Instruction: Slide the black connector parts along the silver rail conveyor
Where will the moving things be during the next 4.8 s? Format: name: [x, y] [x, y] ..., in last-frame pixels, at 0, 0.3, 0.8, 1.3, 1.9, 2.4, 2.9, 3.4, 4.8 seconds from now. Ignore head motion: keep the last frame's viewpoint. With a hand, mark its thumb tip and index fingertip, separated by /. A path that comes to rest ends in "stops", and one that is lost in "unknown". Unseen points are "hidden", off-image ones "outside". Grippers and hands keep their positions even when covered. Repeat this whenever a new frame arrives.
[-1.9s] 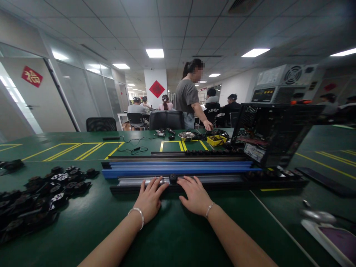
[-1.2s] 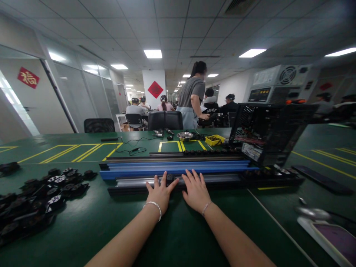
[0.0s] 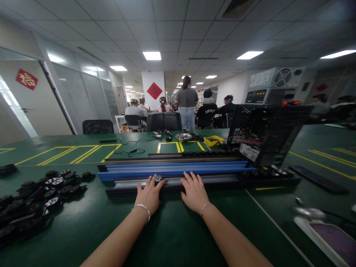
black connector part: [159, 179] [158, 179] [154, 179] [149, 179] [141, 179] [136, 180] [131, 181] [127, 181] [119, 182]
left hand: [155, 196]/[165, 180] [154, 196]/[165, 179] [149, 196]/[161, 179] [143, 195]/[156, 180] [135, 195]/[148, 180] [130, 195]/[142, 181] [124, 196]/[137, 181] [120, 196]/[134, 181] [115, 197]/[127, 181]

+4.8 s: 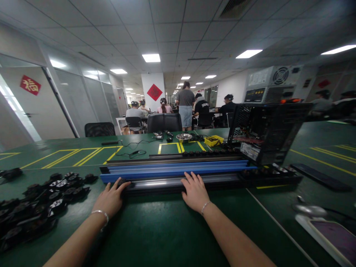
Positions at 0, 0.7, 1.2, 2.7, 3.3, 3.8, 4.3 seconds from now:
black connector part: [121, 183] [115, 184] [110, 184] hidden hidden hidden hidden
left hand: [117, 198]/[128, 182] [113, 199]/[123, 183] [109, 198]/[119, 183] [55, 195]/[43, 191] [149, 192]/[149, 181] [147, 194]/[147, 187] [144, 196]/[148, 187]

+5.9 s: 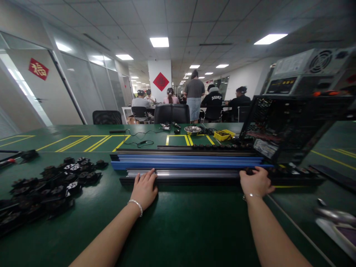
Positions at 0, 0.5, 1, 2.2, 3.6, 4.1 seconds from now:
black connector part: [250, 172] [245, 171] [242, 172] [233, 171] [219, 172] [217, 172]
right hand: [243, 172]/[254, 168] [240, 171]/[250, 167] [237, 171]/[247, 166] [229, 171]/[238, 166] [217, 172]/[221, 165] [216, 172]/[220, 164]

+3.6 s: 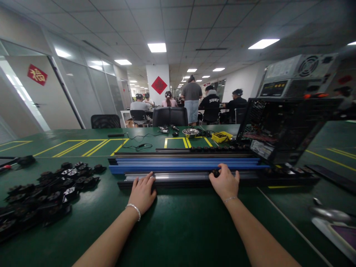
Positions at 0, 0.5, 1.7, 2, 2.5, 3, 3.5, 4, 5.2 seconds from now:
black connector part: [216, 174] [215, 174] [207, 174] [206, 174] [204, 174] [201, 174] [197, 175] [194, 175] [187, 175]
right hand: [214, 174]/[218, 166] [213, 174]/[217, 166] [207, 174]/[210, 166] [205, 175]/[208, 167] [204, 175]/[206, 167] [202, 176]/[204, 168] [201, 178]/[201, 169] [198, 180]/[197, 171] [193, 186]/[192, 177]

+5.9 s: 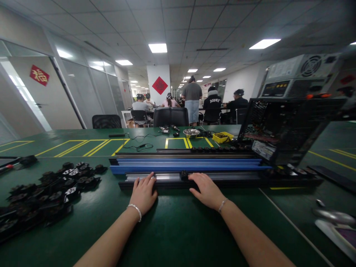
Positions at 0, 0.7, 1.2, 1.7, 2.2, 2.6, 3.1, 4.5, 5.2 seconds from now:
black connector part: [184, 176] [182, 176] [181, 176] [178, 176] [177, 177] [177, 176] [173, 176] [157, 174] [148, 176]
left hand: [154, 190]/[157, 181] [153, 190]/[157, 181] [154, 190]/[157, 181] [157, 192]/[162, 179] [173, 196]/[182, 180] [183, 193]/[183, 174] [178, 191]/[179, 173] [162, 189]/[164, 174] [156, 189]/[155, 174]
right hand: [192, 189]/[188, 179] [190, 190]/[185, 181] [193, 189]/[185, 181] [191, 190]/[182, 180] [194, 191]/[182, 180] [200, 188]/[192, 172] [198, 188]/[192, 172] stops

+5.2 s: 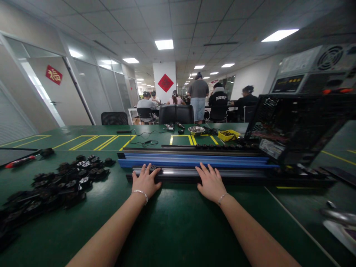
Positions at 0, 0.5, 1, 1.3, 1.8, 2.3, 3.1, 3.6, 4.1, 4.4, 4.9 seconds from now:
black connector part: [153, 170] [147, 170] [144, 170] [141, 170] [141, 170] [141, 169] [140, 172] [140, 171] [134, 170] [130, 169] [126, 170]
left hand: [161, 183]/[160, 169] [156, 182]/[155, 169] [151, 182]/[150, 169] [150, 181]/[147, 168] [149, 181]/[147, 169] [149, 179]/[147, 168] [146, 181]/[146, 171] [146, 178]/[146, 170] [140, 172]/[140, 168] [135, 170]/[137, 168] [130, 168]/[133, 169]
right hand: [200, 184]/[196, 168] [200, 184]/[196, 168] [200, 184]/[196, 168] [200, 183]/[196, 168] [196, 180]/[196, 168] [198, 179]/[198, 178] [204, 181]/[204, 181] [200, 179]/[203, 179] [200, 179]/[202, 178] [201, 175]/[204, 179] [204, 174]/[203, 177]

